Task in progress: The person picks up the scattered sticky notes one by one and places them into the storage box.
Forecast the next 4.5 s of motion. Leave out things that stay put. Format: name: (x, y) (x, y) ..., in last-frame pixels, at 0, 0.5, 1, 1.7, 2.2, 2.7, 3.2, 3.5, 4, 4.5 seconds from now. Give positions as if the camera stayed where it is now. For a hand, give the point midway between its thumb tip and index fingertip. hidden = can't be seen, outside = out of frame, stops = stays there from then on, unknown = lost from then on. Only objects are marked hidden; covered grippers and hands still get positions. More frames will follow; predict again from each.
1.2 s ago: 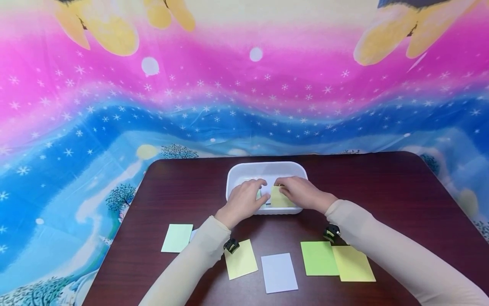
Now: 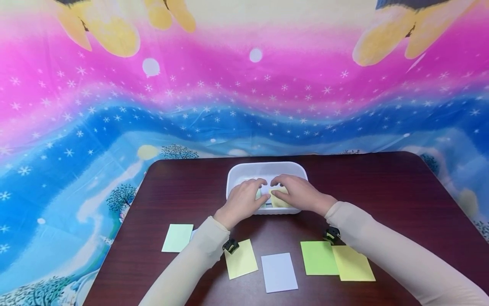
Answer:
left hand: (271, 190) (270, 190) (270, 192) (269, 194) (268, 197) (267, 201) (266, 205) (266, 208) (264, 211) (262, 211)
right hand: (274, 190) (273, 191) (272, 193) (273, 197) (274, 201) (276, 206) (277, 209) (277, 211) (274, 217) (272, 221)

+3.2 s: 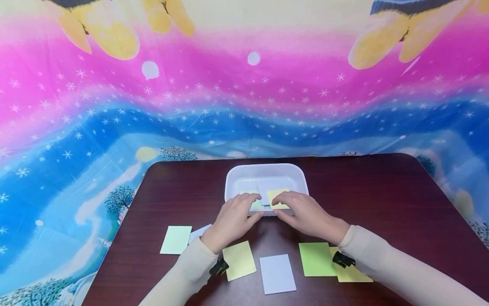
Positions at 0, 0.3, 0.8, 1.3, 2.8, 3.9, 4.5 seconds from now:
left hand: (264, 206) (264, 209) (263, 212) (260, 213) (241, 210) (223, 214) (215, 216)
right hand: (276, 210) (275, 212) (272, 218) (270, 222) (264, 228) (257, 233) (255, 235)

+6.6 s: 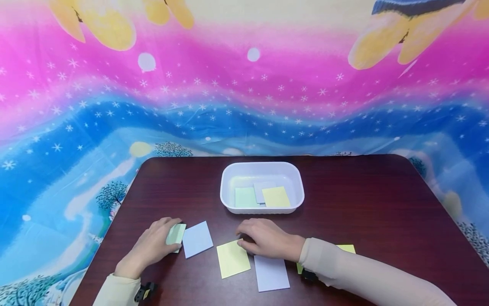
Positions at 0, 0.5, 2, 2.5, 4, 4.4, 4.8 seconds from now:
pale green sticky note pad: (173, 236) (171, 237) (168, 231) (171, 228) (192, 221) (197, 220) (203, 218)
left hand: (183, 234) (180, 237) (171, 223) (174, 220) (196, 214) (200, 213) (206, 211)
right hand: (239, 241) (239, 242) (239, 240) (239, 236) (243, 231) stops

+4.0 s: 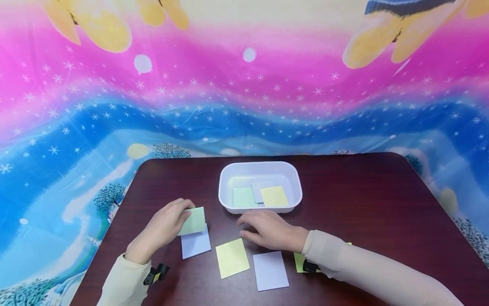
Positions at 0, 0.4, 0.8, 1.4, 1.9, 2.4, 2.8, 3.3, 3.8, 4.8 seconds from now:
pale green sticky note pad: (190, 221) (195, 220) (201, 218) (209, 216) (213, 215) (218, 213) (220, 210) (223, 207) (229, 202) (233, 195)
left hand: (194, 214) (198, 214) (204, 211) (211, 209) (216, 208) (220, 205) (223, 201) (226, 198) (230, 194) (234, 186)
right hand: (241, 231) (242, 229) (244, 228) (247, 227) (249, 226) (252, 224) (254, 222) (257, 219) (260, 216) (264, 211)

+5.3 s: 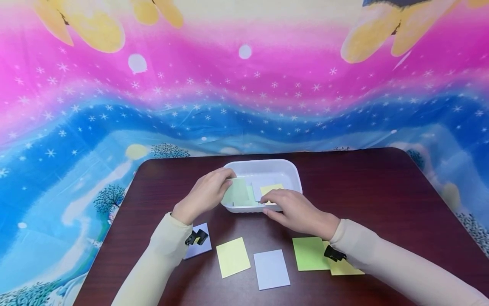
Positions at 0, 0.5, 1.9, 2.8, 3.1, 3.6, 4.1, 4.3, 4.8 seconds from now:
pale green sticky note pad: (235, 190) (237, 185) (243, 190) (246, 193) stops
left hand: (236, 182) (239, 177) (248, 182) (252, 185) (253, 184) stops

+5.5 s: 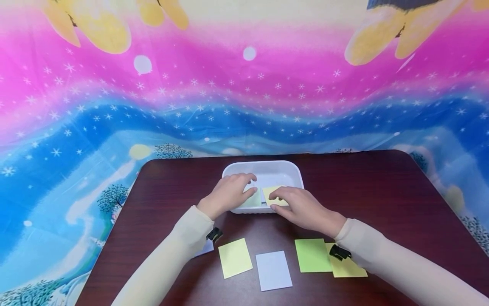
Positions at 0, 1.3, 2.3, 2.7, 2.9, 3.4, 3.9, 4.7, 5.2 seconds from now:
left hand: (259, 186) (268, 200) (273, 210) (277, 215) (279, 218) (284, 224) (289, 226) (293, 231) (293, 230)
right hand: (273, 204) (283, 211) (293, 219) (299, 222) (302, 223) (309, 224) (317, 228) (329, 235) (332, 246)

